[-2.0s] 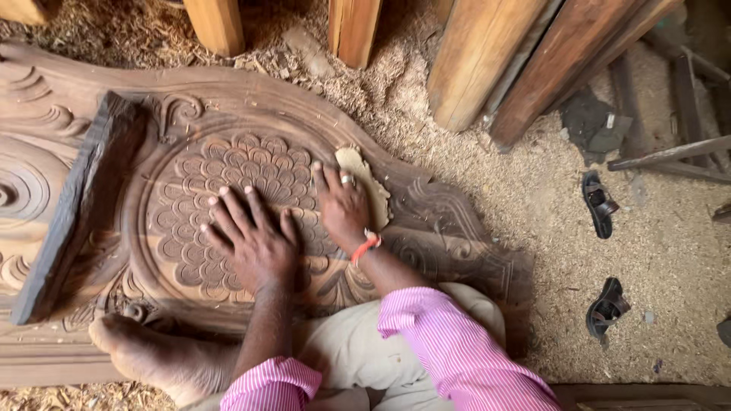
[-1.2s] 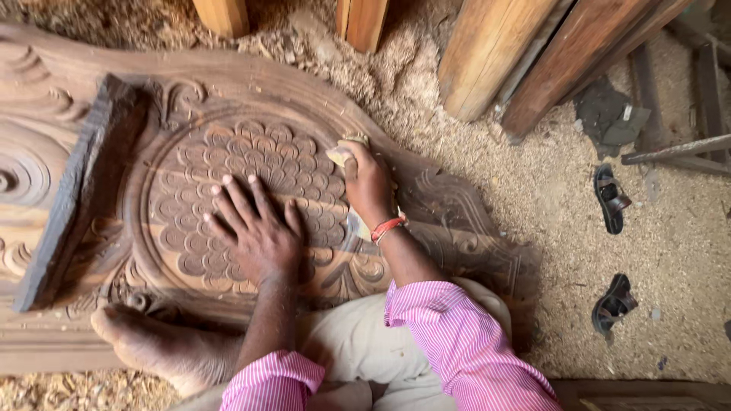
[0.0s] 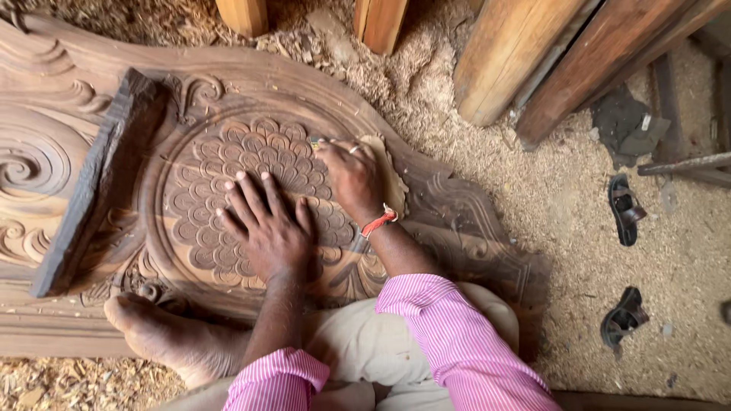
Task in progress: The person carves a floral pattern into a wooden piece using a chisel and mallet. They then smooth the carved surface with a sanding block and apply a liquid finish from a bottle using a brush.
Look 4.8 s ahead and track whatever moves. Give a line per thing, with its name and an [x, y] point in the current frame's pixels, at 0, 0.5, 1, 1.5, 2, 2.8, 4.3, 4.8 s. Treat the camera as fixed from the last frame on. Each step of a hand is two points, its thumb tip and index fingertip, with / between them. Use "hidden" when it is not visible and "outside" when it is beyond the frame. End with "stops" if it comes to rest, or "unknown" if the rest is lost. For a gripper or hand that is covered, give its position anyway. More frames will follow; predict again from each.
white plastic bottle: hidden hidden hidden hidden outside [581, 217] [303, 262] [288, 269]
blue bottle cap: hidden hidden hidden hidden hidden outside [462, 301] [434, 241]
dark green and yellow abrasive disc piece: [316, 144] hidden hidden hidden [371, 217] stops
left hand: [300, 199]/[261, 172] [300, 197]/[262, 171] [300, 198]/[261, 173] [314, 191]/[276, 163] [330, 196]/[299, 171] [332, 302]/[301, 248] [302, 288]/[283, 247] [284, 291]/[267, 255]
right hand: [331, 154]/[318, 142] [327, 167]/[312, 152] [326, 160]/[309, 148] [322, 147]/[323, 127] outside [546, 221]/[545, 192] [360, 267]/[348, 232] [380, 220]/[370, 213]

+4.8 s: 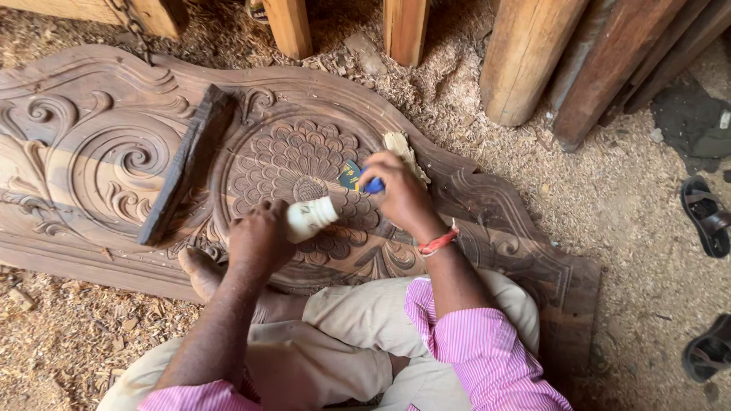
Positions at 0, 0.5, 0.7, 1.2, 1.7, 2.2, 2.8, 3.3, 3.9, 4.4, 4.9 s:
white plastic bottle: [292, 224] [253, 191] [257, 195] [249, 196] [248, 199] stops
blue bottle cap: [372, 185] [388, 180] [395, 178] [409, 173] stops
thin dark metal blade: hidden hidden hidden hidden hidden hidden hidden hidden [313, 174] [334, 162] [315, 160]
thin needle-like stick: hidden hidden hidden [325, 184] [307, 186] [298, 184] [287, 181] stops
left hand: [291, 244]/[280, 213] [255, 205]/[259, 173] [255, 205]/[260, 173] [247, 206]/[248, 177] [250, 208]/[247, 182] [250, 210]/[247, 184] [250, 209]/[243, 181] [250, 207]/[243, 187] [250, 210]/[242, 186] [253, 208]/[242, 188] [256, 211]/[251, 184]
right hand: [379, 193]/[368, 185] [393, 179]/[401, 156] [386, 179]/[392, 165] [367, 191]/[360, 184] [334, 197]/[331, 188] [311, 184]/[313, 184] [405, 140]/[402, 139] [399, 147]/[403, 137] [347, 176]/[345, 175] [379, 164]/[374, 161] [358, 169]/[350, 164]

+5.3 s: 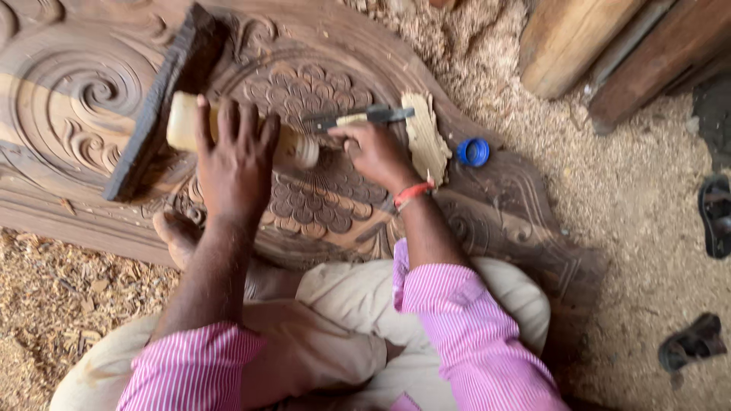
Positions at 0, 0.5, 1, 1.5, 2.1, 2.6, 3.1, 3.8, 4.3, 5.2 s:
white plastic bottle: [241, 135] [235, 138] [234, 139] [234, 137] [232, 138] [233, 138] [234, 138] [234, 137] [230, 139] [207, 102]
red pencil: hidden [317, 142] [333, 137] [384, 125] [380, 105] stops
dark tapered metal file: hidden hidden hidden hidden hidden [324, 127] [388, 102] [402, 98] [374, 91] [374, 91]
thin needle-like stick: [315, 145] [315, 145] [315, 145] [315, 145] [315, 145] [315, 145] [315, 145] [315, 145] [302, 150] [364, 180]
left hand: [255, 147]/[268, 108] [243, 150]/[247, 113] [246, 145]/[243, 117] [246, 147]/[242, 119] [245, 144]/[241, 115] [247, 144]/[244, 118] [247, 147]/[244, 113] [257, 151]/[257, 115] [254, 150]/[252, 114] [238, 116]/[188, 79]
right hand: [345, 143]/[330, 128] [324, 149]/[322, 140] [378, 117]/[377, 115] [406, 125]/[405, 122] [307, 133]/[308, 130] [337, 135]/[336, 116] [408, 119]/[412, 109] [431, 112]/[431, 101] [338, 158]/[340, 140] [377, 161]/[377, 153]

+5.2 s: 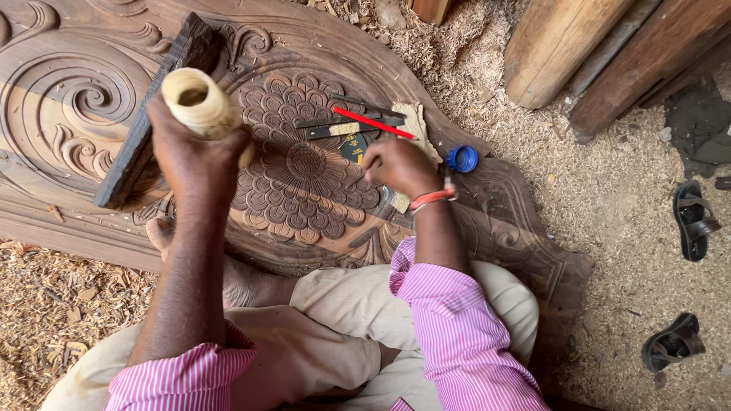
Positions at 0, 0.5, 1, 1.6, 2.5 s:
white plastic bottle: [208, 114] [210, 137] [333, 169] [319, 173] [347, 172]
blue bottle cap: [461, 159] [461, 159] [461, 159] [466, 134] [363, 177]
thin needle-like stick: [358, 179] [348, 177] [354, 160] hidden hidden
left hand: [237, 128]/[191, 92] [239, 149]/[195, 103] [339, 194]/[326, 137] [334, 191]/[314, 137] [344, 200]/[333, 143]
right hand: [367, 175]/[367, 166] [354, 174]/[356, 174] [368, 162]/[377, 141] [451, 143]/[470, 124] [344, 198]/[373, 134]

